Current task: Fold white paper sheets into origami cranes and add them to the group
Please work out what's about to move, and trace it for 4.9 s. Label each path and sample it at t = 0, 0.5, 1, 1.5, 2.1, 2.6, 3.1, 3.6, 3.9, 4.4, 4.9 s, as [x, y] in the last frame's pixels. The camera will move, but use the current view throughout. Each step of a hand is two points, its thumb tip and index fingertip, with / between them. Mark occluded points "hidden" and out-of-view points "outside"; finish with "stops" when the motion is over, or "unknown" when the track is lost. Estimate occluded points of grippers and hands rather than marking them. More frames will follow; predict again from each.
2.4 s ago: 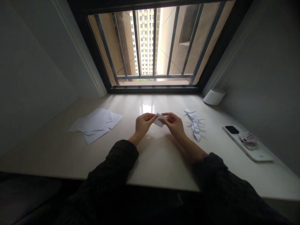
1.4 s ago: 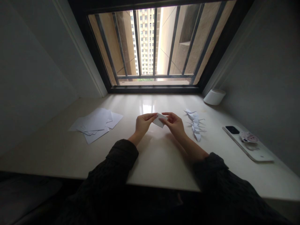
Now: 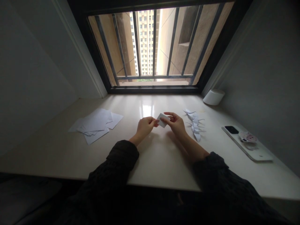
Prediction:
small folded white paper: [163, 121] [163, 118] [163, 119] [162, 120] [161, 119] [160, 119] [161, 119] [161, 120] [161, 120] [159, 115] [158, 115]
right hand: [162, 119]/[164, 113] [160, 120]/[160, 120] [161, 120]/[162, 122] [161, 120]/[162, 120] [164, 117]/[163, 120] [165, 116]/[162, 121] [162, 118]/[163, 122] [164, 116]/[162, 119] [164, 116]/[162, 119] [161, 118]/[161, 118] [159, 120]/[160, 122]

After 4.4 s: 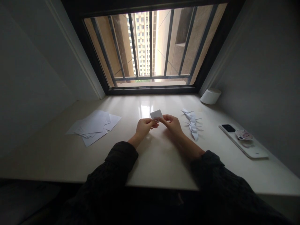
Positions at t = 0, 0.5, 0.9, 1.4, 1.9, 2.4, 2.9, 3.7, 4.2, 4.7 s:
left hand: [158, 119]/[158, 123] [157, 118]/[157, 123] [157, 117]/[157, 122] [157, 118]/[156, 123] [157, 119]/[156, 122] [151, 114]/[150, 121] [153, 117]/[151, 121] [156, 121]/[155, 114] stops
right hand: [159, 118]/[159, 119] [157, 120]/[158, 122] [161, 117]/[159, 121] [160, 117]/[160, 120] [157, 122]/[157, 123] [155, 123]/[157, 125] [158, 120]/[162, 116] [160, 118]/[158, 115] [160, 117]/[158, 117] [161, 116]/[159, 118]

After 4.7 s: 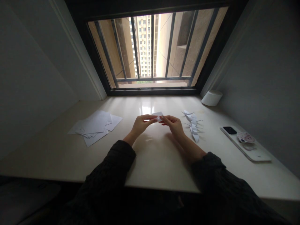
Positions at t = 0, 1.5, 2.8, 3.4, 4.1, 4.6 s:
left hand: [157, 120]/[157, 116] [155, 117]/[154, 116] [155, 117]/[153, 116] [154, 117]/[148, 114] [158, 120]/[155, 117] [157, 119]/[155, 116]

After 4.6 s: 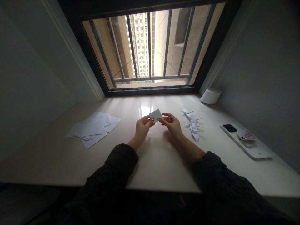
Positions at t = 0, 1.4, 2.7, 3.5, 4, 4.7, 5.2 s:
small folded white paper: [156, 116] [155, 123] [155, 118] [157, 119] [159, 117] stops
right hand: [160, 119]/[162, 115] [157, 123]/[158, 118] [156, 126]/[156, 115] [158, 121]/[157, 119] [161, 118]/[160, 120] [160, 119]/[160, 117] [160, 119]/[160, 117]

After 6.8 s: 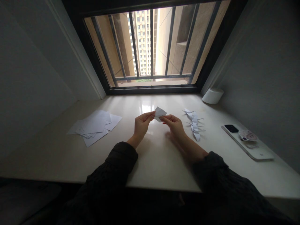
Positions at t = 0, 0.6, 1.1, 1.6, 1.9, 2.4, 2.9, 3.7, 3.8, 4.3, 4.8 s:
right hand: [161, 118]/[163, 119] [161, 119]/[163, 119] [161, 118]/[162, 118] [161, 119]/[164, 118] [161, 119]/[167, 120] [161, 119]/[170, 120] [161, 119]/[166, 114] [164, 115]/[166, 111] [166, 113]/[166, 111] [161, 119]/[160, 116] [160, 121]/[160, 115]

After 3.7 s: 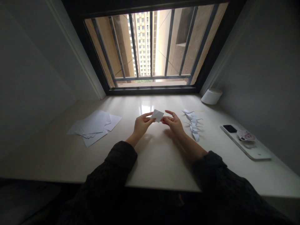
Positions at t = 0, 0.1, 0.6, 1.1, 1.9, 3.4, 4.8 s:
right hand: [164, 115]/[166, 111] [166, 114]/[166, 111] [161, 119]/[160, 117] [160, 121]/[160, 115] [160, 120]/[160, 117] [161, 117]/[162, 115] [163, 117]/[168, 118]

